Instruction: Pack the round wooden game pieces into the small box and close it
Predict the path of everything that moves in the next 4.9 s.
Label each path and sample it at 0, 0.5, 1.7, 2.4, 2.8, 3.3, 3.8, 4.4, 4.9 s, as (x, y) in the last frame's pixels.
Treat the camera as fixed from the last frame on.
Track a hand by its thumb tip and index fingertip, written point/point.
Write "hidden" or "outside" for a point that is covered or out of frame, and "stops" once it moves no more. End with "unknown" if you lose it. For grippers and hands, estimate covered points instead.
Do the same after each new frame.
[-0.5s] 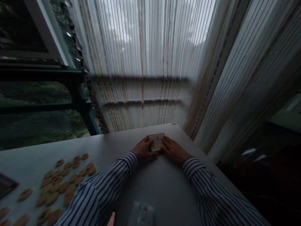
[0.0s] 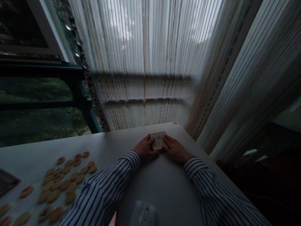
left hand: (158, 154)/(154, 138) (159, 152)/(154, 138) (159, 151)/(153, 137) (156, 155)/(155, 144) stops
right hand: (163, 147)/(163, 137) (161, 141)/(158, 134) (163, 141)/(164, 134) (170, 151)/(168, 141) (170, 151)/(168, 142) (170, 151)/(168, 142) (170, 151)/(168, 142) (171, 150)/(169, 143) (172, 150)/(170, 144)

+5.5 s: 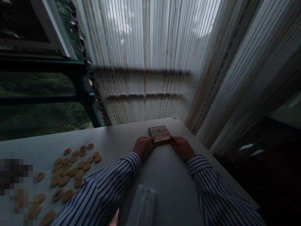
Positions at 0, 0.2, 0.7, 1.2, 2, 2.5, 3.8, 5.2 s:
left hand: (156, 145)/(155, 137) (156, 145)/(155, 137) (155, 146)/(155, 137) (156, 146)/(155, 137) (156, 140)/(154, 131) (158, 145)/(155, 132) (154, 145)/(155, 139) (114, 157)/(117, 153)
right hand: (172, 142)/(169, 136) (171, 142)/(169, 137) (171, 142)/(169, 137) (171, 143)/(169, 137) (163, 133)/(162, 128) (167, 137)/(166, 130) (172, 142)/(168, 135) (152, 148)/(149, 141)

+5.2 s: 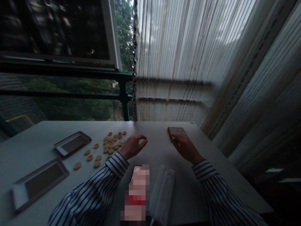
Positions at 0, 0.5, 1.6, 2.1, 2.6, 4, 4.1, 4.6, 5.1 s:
empty white cardboard box tray: (40, 183) (40, 183) (40, 183) (40, 183) (40, 183) (40, 183) (42, 179) (44, 180) (41, 175)
left hand: (147, 141)/(147, 139) (125, 156)/(127, 151) (107, 163)/(107, 158) (97, 170)/(98, 165) (48, 195)/(49, 187) (15, 203)/(13, 197) (17, 202)/(15, 196) (17, 205)/(17, 196) (11, 204)/(7, 197)
right hand: (174, 141)/(171, 135) (156, 148)/(152, 144) (138, 156)/(134, 150) (138, 156)/(134, 151) (122, 157)/(118, 154) (65, 166)/(73, 167) (66, 165)/(73, 168) (67, 167)/(72, 171) (64, 167)/(67, 170)

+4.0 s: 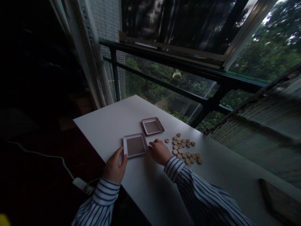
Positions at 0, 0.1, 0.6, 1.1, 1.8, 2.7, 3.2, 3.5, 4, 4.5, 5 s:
empty white cardboard box tray: (135, 146) (135, 145) (135, 145) (136, 143) (146, 142) (172, 146) (187, 149) (196, 151) (211, 162) (221, 172) (225, 178)
left hand: (126, 155)/(124, 147) (126, 154)/(124, 147) (125, 155)/(124, 147) (125, 153)/(123, 146) (134, 153)/(130, 144) (159, 158)/(157, 147) (174, 160)/(171, 148) (181, 161)/(180, 150) (195, 169)/(196, 160) (204, 178)/(207, 169) (208, 182)/(211, 174)
right hand: (150, 147)/(151, 149) (150, 146)/(151, 150) (149, 148)/(149, 152) (150, 148)/(149, 151) (161, 150)/(159, 148) (191, 159)/(186, 157) (207, 165)/(202, 162) (217, 168)/(211, 163) (233, 182)/(226, 174) (243, 195)/(235, 186) (246, 203)/(239, 193)

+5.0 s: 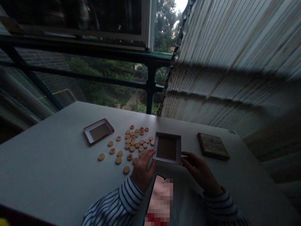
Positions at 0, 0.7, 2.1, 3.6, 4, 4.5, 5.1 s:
empty white cardboard box tray: (167, 148) (170, 151) (170, 154) stops
left hand: (153, 160)/(156, 152) (156, 165)/(159, 157) (159, 168)/(164, 159) (127, 171)/(129, 166) (128, 169)/(130, 164) (127, 171)/(130, 165) (127, 168)/(129, 164)
right hand: (182, 160)/(180, 154) (185, 163)/(183, 157) (189, 162)/(187, 158) (139, 169)/(135, 164) (140, 168)/(136, 164) (139, 169)/(135, 165) (136, 171)/(132, 165)

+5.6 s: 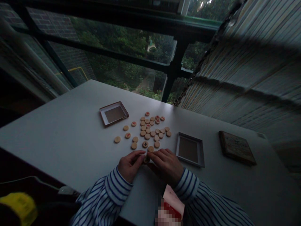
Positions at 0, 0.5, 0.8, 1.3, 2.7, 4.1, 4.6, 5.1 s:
round wooden game piece: (147, 159) (148, 158) (149, 157) (149, 158) (175, 141) (187, 142) (188, 145) (188, 146)
left hand: (144, 156)/(146, 153) (144, 158)/(147, 153) (145, 161)/(148, 153) (146, 163)/(148, 155) (174, 145)/(171, 137) (187, 147)/(185, 142) (186, 148)/(185, 144) (187, 149)/(185, 145)
right hand: (149, 164)/(147, 155) (150, 163)/(149, 154) (151, 163)/(149, 155) (150, 165)/(149, 155) (190, 151)/(185, 142) (192, 145)/(188, 142) (191, 146)/(187, 145) (191, 148)/(186, 146)

